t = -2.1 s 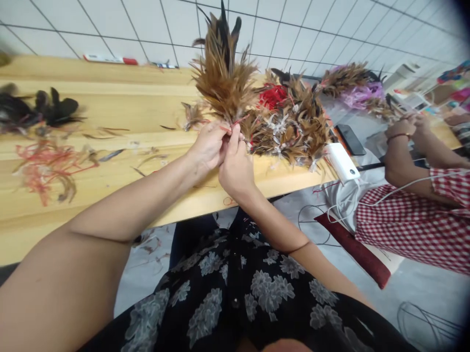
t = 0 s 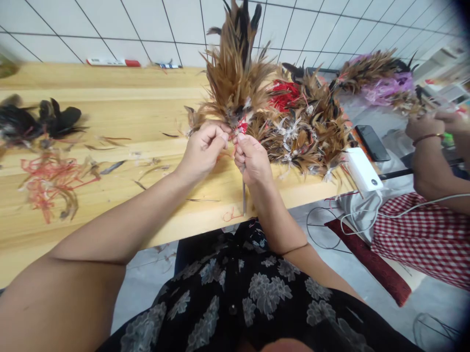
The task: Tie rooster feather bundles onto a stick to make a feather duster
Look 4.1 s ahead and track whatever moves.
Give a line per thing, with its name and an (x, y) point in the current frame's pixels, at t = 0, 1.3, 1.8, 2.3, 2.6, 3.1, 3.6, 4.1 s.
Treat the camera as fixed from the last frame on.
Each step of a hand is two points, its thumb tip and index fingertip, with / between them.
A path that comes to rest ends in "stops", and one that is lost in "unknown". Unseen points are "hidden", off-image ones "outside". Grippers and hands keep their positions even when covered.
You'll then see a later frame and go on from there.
brown feather duster on a stick: (236, 83) (233, 92) (223, 94) (223, 99) (241, 100) (245, 99) (232, 98) (206, 123)
right hand: (234, 120)/(237, 141) (233, 129)/(237, 150) (226, 138)/(225, 154) (223, 137)/(226, 156) (233, 131)/(238, 153) (238, 129)/(241, 150) (230, 143)/(229, 156) (224, 167)/(221, 168)

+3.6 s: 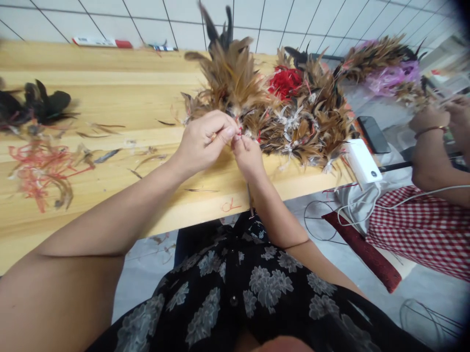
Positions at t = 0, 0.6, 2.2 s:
brown feather duster on a stick: (231, 83) (203, 111) (230, 96)
left hand: (237, 131)/(231, 143) (227, 137)/(226, 148) (214, 145)/(221, 142)
right hand: (229, 133)/(228, 147) (223, 158)/(220, 159) (240, 138)/(246, 152)

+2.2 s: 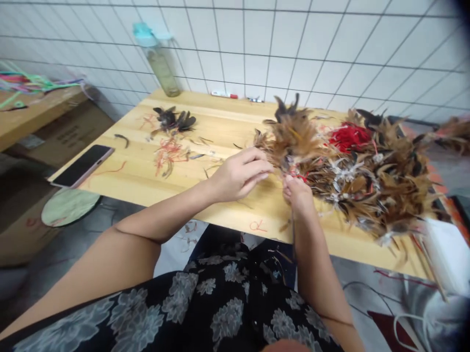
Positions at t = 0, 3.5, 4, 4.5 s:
brown feather duster on a stick: (292, 142) (281, 149) (311, 148) (309, 143)
bundle of red yarn: (349, 137) hidden hidden (297, 126)
right hand: (288, 174)/(290, 187) (286, 169)/(290, 180) (306, 160)/(309, 172) (300, 155)/(304, 172)

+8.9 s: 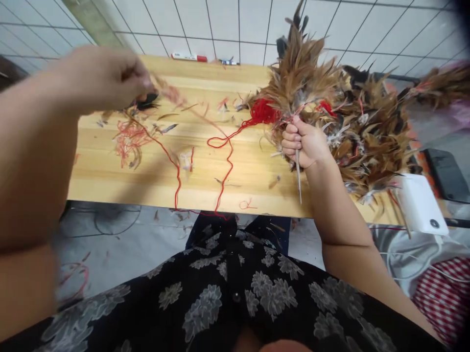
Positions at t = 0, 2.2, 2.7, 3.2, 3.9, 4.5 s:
brown feather duster on a stick: (297, 83) (287, 93) (285, 90) (260, 101) (233, 113) (231, 115)
bundle of red yarn: (263, 112) hidden (254, 118) (241, 130) (270, 107) (270, 107)
small feather tuft with string: (169, 93) hidden hidden (312, 88) stops
right hand: (287, 104)/(298, 131) (277, 109)/(282, 138) (271, 112)/(277, 139) unknown

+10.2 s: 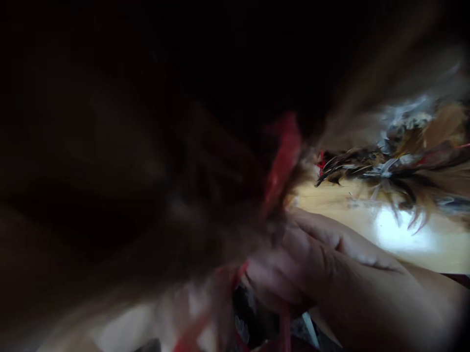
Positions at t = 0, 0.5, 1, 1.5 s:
brown feather duster on a stick: (213, 147) (215, 144) hidden (260, 32)
bundle of red yarn: hidden hidden (219, 241) (227, 216)

